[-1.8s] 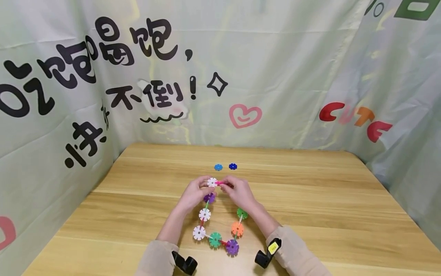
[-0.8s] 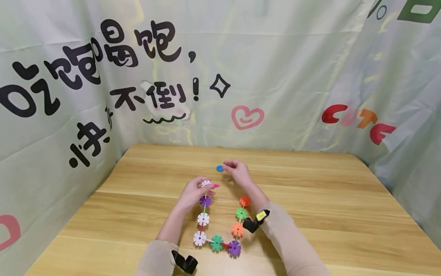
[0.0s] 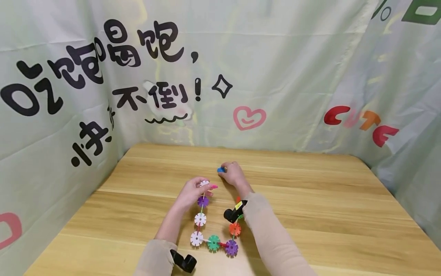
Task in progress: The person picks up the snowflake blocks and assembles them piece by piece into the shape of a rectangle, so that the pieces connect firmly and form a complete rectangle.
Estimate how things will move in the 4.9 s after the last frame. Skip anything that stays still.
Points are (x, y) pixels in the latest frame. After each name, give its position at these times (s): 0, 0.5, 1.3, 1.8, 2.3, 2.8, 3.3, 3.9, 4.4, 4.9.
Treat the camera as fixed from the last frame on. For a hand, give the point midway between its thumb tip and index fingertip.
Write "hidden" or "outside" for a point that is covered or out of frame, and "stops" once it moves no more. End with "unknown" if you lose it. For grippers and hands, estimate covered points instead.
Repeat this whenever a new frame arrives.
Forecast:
light blue snowflake block: (221, 170) (226, 175) (226, 184) (223, 187) (224, 186) (222, 187) stops
right hand: (223, 171) (228, 177) (228, 183) (226, 186) (226, 185) (225, 185) (225, 185) (244, 163) (239, 167) (240, 172)

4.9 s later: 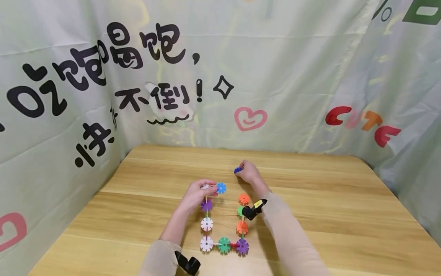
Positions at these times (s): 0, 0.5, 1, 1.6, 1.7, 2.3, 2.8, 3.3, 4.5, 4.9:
dark blue snowflake block: (238, 170) (242, 175) (241, 185) (233, 187) (233, 187) (232, 187) (231, 188) stops
right hand: (241, 172) (246, 175) (245, 184) (237, 187) (237, 188) (236, 189) (234, 191) (233, 191) (240, 184) (246, 196)

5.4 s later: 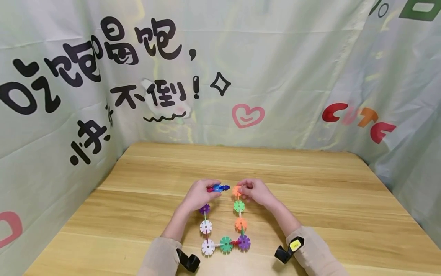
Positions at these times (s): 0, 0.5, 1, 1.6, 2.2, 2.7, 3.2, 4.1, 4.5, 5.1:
right hand: (242, 189) (240, 186) (238, 185) (239, 187) (238, 185) (238, 186) (237, 187) (248, 196) (249, 213) (245, 218)

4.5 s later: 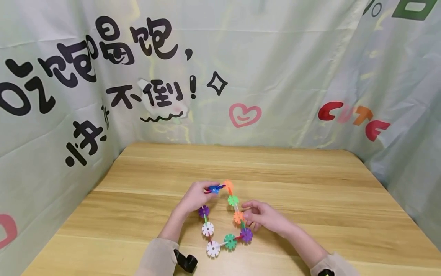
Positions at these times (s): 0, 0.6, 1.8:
multicolored snowflake block frame: (223, 218) (221, 213) (234, 197)
dark blue snowflake block: (221, 186) (216, 182) (215, 178)
right hand: (247, 212) (243, 217) (260, 196)

